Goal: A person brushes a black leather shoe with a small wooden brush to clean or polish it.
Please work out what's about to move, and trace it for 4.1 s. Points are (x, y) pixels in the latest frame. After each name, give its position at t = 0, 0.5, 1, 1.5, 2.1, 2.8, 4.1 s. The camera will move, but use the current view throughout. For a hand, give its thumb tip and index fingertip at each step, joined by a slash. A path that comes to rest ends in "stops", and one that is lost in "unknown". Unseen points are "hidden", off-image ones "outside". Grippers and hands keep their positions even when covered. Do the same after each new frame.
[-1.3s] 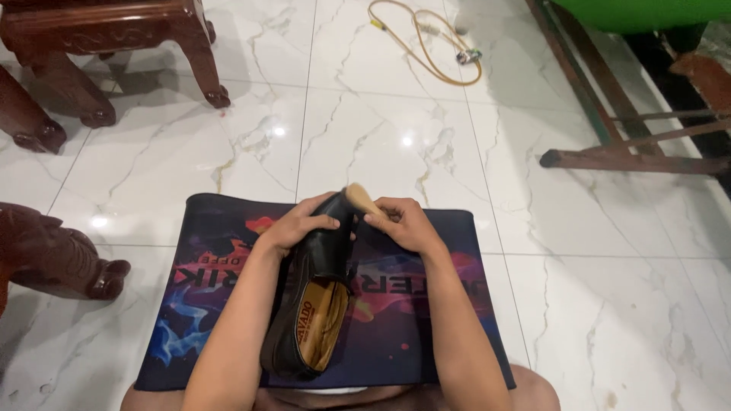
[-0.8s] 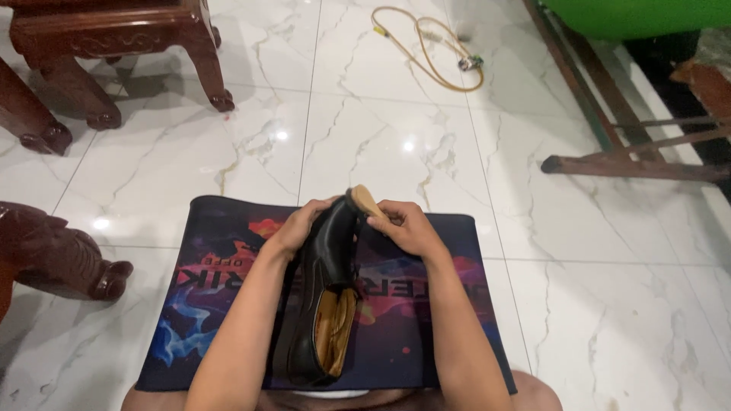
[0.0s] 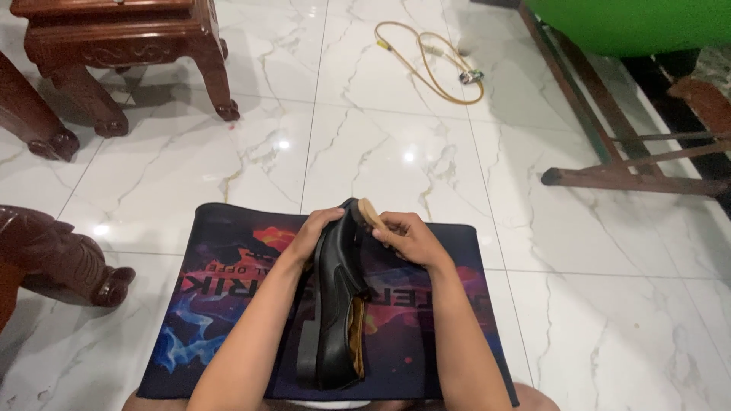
black leather shoe: (335, 299) (341, 295) (346, 293) stops
small wooden brush: (370, 216) (370, 203) stops
right hand: (373, 231)/(375, 234) (376, 214)/(383, 236) (376, 213)/(384, 233) (375, 211)/(383, 233) (374, 214)/(382, 234) (376, 211)/(387, 234) (378, 210)/(391, 233)

